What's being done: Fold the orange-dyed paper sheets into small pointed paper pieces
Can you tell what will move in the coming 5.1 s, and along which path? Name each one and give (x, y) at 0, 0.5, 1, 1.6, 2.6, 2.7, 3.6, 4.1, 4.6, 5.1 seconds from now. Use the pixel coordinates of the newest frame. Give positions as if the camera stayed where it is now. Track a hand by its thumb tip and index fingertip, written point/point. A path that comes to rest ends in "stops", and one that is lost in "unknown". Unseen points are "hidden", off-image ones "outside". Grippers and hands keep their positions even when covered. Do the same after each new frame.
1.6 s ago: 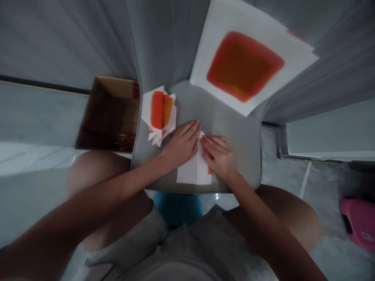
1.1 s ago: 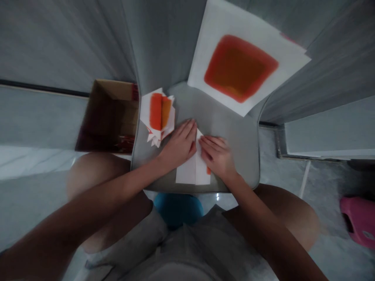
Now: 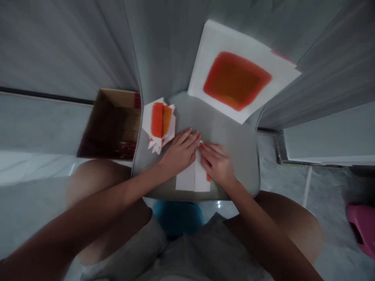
partly folded white paper with orange edge: (195, 169) (194, 168) (194, 168) (195, 167) (195, 168) (195, 168) (196, 168) (191, 169) (193, 167) (202, 174)
left hand: (193, 150)/(201, 137) (193, 151)/(201, 137) (193, 151)/(200, 136) (193, 150)/(201, 134) (194, 151)/(202, 136) (194, 151)/(202, 136) (191, 154)/(202, 138) (193, 150)/(199, 143) (193, 148)/(190, 130) (201, 148)/(199, 146)
right hand: (203, 154)/(195, 148) (203, 154)/(194, 149) (204, 157)/(197, 148) (205, 158)/(198, 150) (206, 159)/(199, 149) (207, 161)/(201, 150) (217, 143)/(210, 138) (199, 146)/(202, 148) (203, 150)/(205, 153) (219, 159)/(218, 152)

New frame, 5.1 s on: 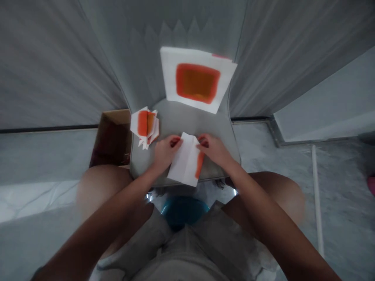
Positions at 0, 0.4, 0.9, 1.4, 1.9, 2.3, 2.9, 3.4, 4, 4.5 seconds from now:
partly folded white paper with orange edge: (187, 161) (186, 162) (187, 163) (184, 162) (185, 164) (185, 164) (185, 165) (187, 166) (192, 168) (191, 167)
left hand: (182, 139)/(181, 139) (181, 142)/(183, 142) (184, 143)/(186, 138) (182, 139)/(185, 137) (184, 146)/(189, 145) (184, 147)/(189, 147) (185, 144)/(187, 146) (187, 143)/(184, 143) (188, 145)/(187, 143) (188, 145)/(188, 147)
right hand: (198, 145)/(197, 140) (197, 144)/(193, 137) (196, 144)/(191, 136) (194, 142)/(191, 136) (195, 141)/(191, 137) (195, 140)/(191, 136) (189, 140)/(190, 138) (198, 140)/(196, 142) (193, 147)/(194, 149) (191, 147)/(190, 146)

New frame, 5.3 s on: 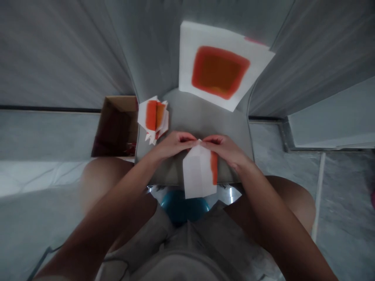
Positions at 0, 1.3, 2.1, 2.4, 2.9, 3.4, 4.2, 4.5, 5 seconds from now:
partly folded white paper with orange edge: (200, 170) (198, 169) (194, 169) (195, 170) (195, 169) (194, 168) (196, 163) stops
left hand: (199, 143)/(199, 144) (198, 147)/(196, 150) (196, 145)/(194, 147) (197, 148)/(193, 150) (197, 144)/(193, 148) (196, 144)/(193, 146) (197, 140)/(194, 143) (197, 139)/(193, 144) (197, 139)/(191, 146)
right hand: (199, 142)/(199, 143) (200, 144)/(199, 145) (198, 150)/(196, 148) (198, 150)/(196, 148) (199, 148)/(197, 145) (198, 147)/(197, 145) (197, 136)/(197, 139) (197, 135)/(197, 138) (199, 134)/(199, 138)

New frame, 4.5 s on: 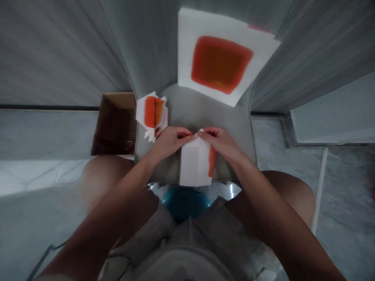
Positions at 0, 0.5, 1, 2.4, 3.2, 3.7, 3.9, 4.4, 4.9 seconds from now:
partly folded white paper with orange edge: (197, 159) (198, 159) (198, 160) (196, 169) (196, 165) (196, 165) (192, 165) (192, 164) (188, 161)
right hand: (197, 132)/(198, 135) (200, 130)/(200, 135) (199, 137)/(199, 139) (193, 147)/(195, 150) (199, 139)/(198, 141) (198, 139)/(199, 139) (198, 138)/(198, 141) (198, 138)/(198, 139) (198, 134)/(201, 138)

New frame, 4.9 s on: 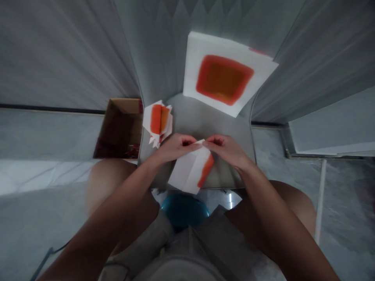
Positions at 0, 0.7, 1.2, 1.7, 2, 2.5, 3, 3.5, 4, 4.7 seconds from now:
partly folded white paper with orange edge: (192, 168) (191, 160) (193, 160) (193, 160) (195, 162) (199, 165) (203, 167) (207, 159) (186, 174) (192, 178)
left hand: (203, 145)/(198, 151) (202, 141)/(197, 140) (203, 141)/(198, 140) (202, 139)/(198, 139) (200, 139)/(197, 141) (199, 136)/(198, 143) (196, 136)/(194, 142) (186, 141)/(186, 143) (165, 189)/(164, 189) (202, 213)/(196, 211)
right hand: (202, 142)/(204, 146) (205, 143)/(203, 146) (205, 142)/(206, 148) (205, 141)/(205, 147) (204, 144)/(205, 152) (201, 144)/(199, 147) (199, 142)/(199, 146) (217, 135)/(215, 135) (183, 202)/(182, 201) (203, 193)/(205, 198)

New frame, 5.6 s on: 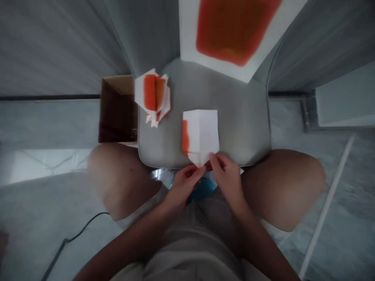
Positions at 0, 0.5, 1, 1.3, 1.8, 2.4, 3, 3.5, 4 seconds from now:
left hand: (207, 168)/(204, 172) (195, 154)/(200, 144) (200, 148)/(206, 130) (201, 150)/(203, 127) (203, 153)/(201, 126) (203, 155)/(194, 116) (187, 128)/(197, 114) stops
right hand: (210, 153)/(208, 164) (214, 119)/(214, 117) (206, 113)/(208, 113) (204, 111)/(206, 110) (199, 115)/(205, 111) (201, 118)/(194, 116) (200, 125)/(192, 123) (200, 125)/(194, 122) (202, 115)/(198, 115)

